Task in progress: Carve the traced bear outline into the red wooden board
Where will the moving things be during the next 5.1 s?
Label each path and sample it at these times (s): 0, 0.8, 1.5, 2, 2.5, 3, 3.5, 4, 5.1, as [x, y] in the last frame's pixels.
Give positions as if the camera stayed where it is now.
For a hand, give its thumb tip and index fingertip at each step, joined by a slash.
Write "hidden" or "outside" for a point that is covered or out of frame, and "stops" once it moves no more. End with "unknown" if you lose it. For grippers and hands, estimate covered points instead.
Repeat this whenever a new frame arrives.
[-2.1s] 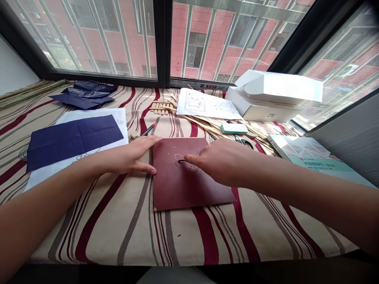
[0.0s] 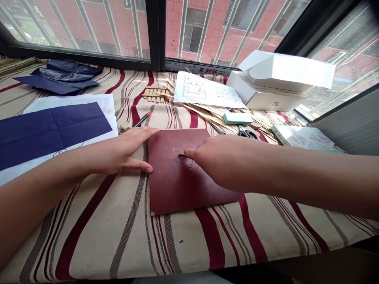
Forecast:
slim metal carving tool: [184, 156] [182, 157] [181, 156] [177, 152] [186, 133] [265, 87] [222, 115] [184, 140] [201, 136]
green and white sanding block: [237, 118] [237, 118] [237, 118] [237, 118] [237, 118] [237, 118] [217, 121] [182, 133] [202, 126]
left hand: [157, 169]/[159, 132] [158, 169]/[159, 132] [156, 168]/[157, 131] [157, 168]/[156, 131] stops
right hand: [207, 165]/[186, 157] [210, 166]/[179, 152] [207, 169]/[181, 151] [199, 170]/[181, 148] [188, 141]/[180, 139] [248, 110]/[235, 103] [214, 129]/[208, 113] [189, 140]/[176, 132] [201, 138]/[189, 132]

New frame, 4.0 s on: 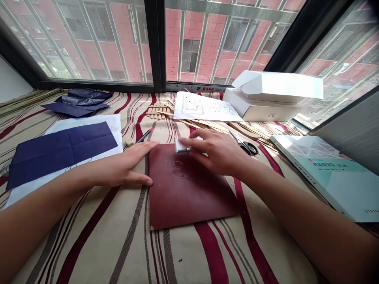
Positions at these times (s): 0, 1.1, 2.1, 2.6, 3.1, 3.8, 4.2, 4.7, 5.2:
slim metal carving tool: [184, 153] [201, 149] [179, 166] [192, 160] [191, 167] [184, 168] [184, 167] [180, 166] [183, 170]
green and white sanding block: [182, 146] [201, 139] [170, 156] [204, 134] stops
right hand: [189, 153]/[177, 145] [200, 150]/[189, 145] [184, 149]/[173, 143] [197, 161]/[185, 159] [196, 168]/[187, 165] [203, 175]/[199, 178] [202, 173]/[194, 175] [200, 172]/[193, 173] [203, 180]/[184, 168]

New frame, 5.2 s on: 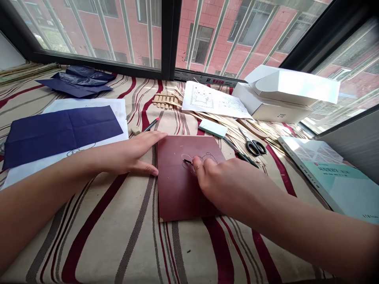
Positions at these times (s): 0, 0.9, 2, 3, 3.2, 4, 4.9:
slim metal carving tool: [190, 163] [187, 158] [195, 149] [197, 153] [195, 153] [193, 158] [201, 162]
right hand: [212, 174]/[191, 161] [209, 150]/[212, 161] [195, 155]/[189, 163] [201, 157]/[206, 163] [202, 155]/[205, 161] [204, 156]/[207, 163] [207, 163]/[194, 162]

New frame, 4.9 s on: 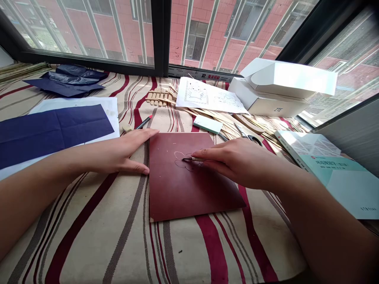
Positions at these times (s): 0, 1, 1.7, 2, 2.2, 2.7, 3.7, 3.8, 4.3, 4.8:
slim metal carving tool: [194, 159] [188, 158] [187, 158] [182, 160] [185, 159] stops
right hand: [200, 161]/[188, 160] [208, 159]/[201, 165] [205, 160]/[198, 166] [203, 161]/[198, 166] [204, 162]/[198, 165] [211, 163]/[197, 161] [206, 162]/[200, 163] [206, 163]/[201, 165] [205, 161]/[197, 162] [207, 164]/[198, 165]

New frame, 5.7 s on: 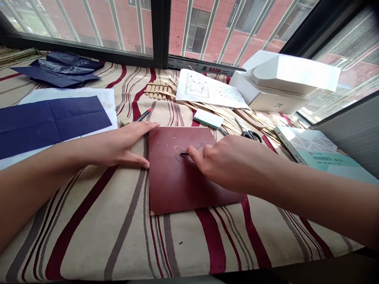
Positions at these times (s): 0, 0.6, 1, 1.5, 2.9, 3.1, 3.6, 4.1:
right hand: [207, 159]/[190, 151] [200, 156]/[199, 162] [205, 158]/[194, 157] [207, 161]/[194, 157] [208, 158]/[204, 159] [207, 163]/[202, 161] [207, 156]/[198, 155] [205, 158]/[196, 155]

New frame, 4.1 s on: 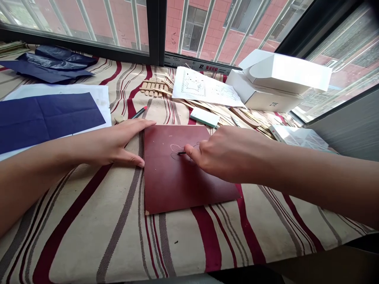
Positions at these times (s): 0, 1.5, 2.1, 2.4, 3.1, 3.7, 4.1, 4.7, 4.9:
slim metal carving tool: [184, 153] [183, 153] [183, 140] [184, 139] [188, 156] stops
right hand: [201, 157]/[192, 153] [200, 158]/[190, 151] [183, 143]/[179, 152] [185, 134]/[184, 142] [198, 154]/[183, 150] [201, 155]/[185, 149] [203, 157]/[186, 151] stops

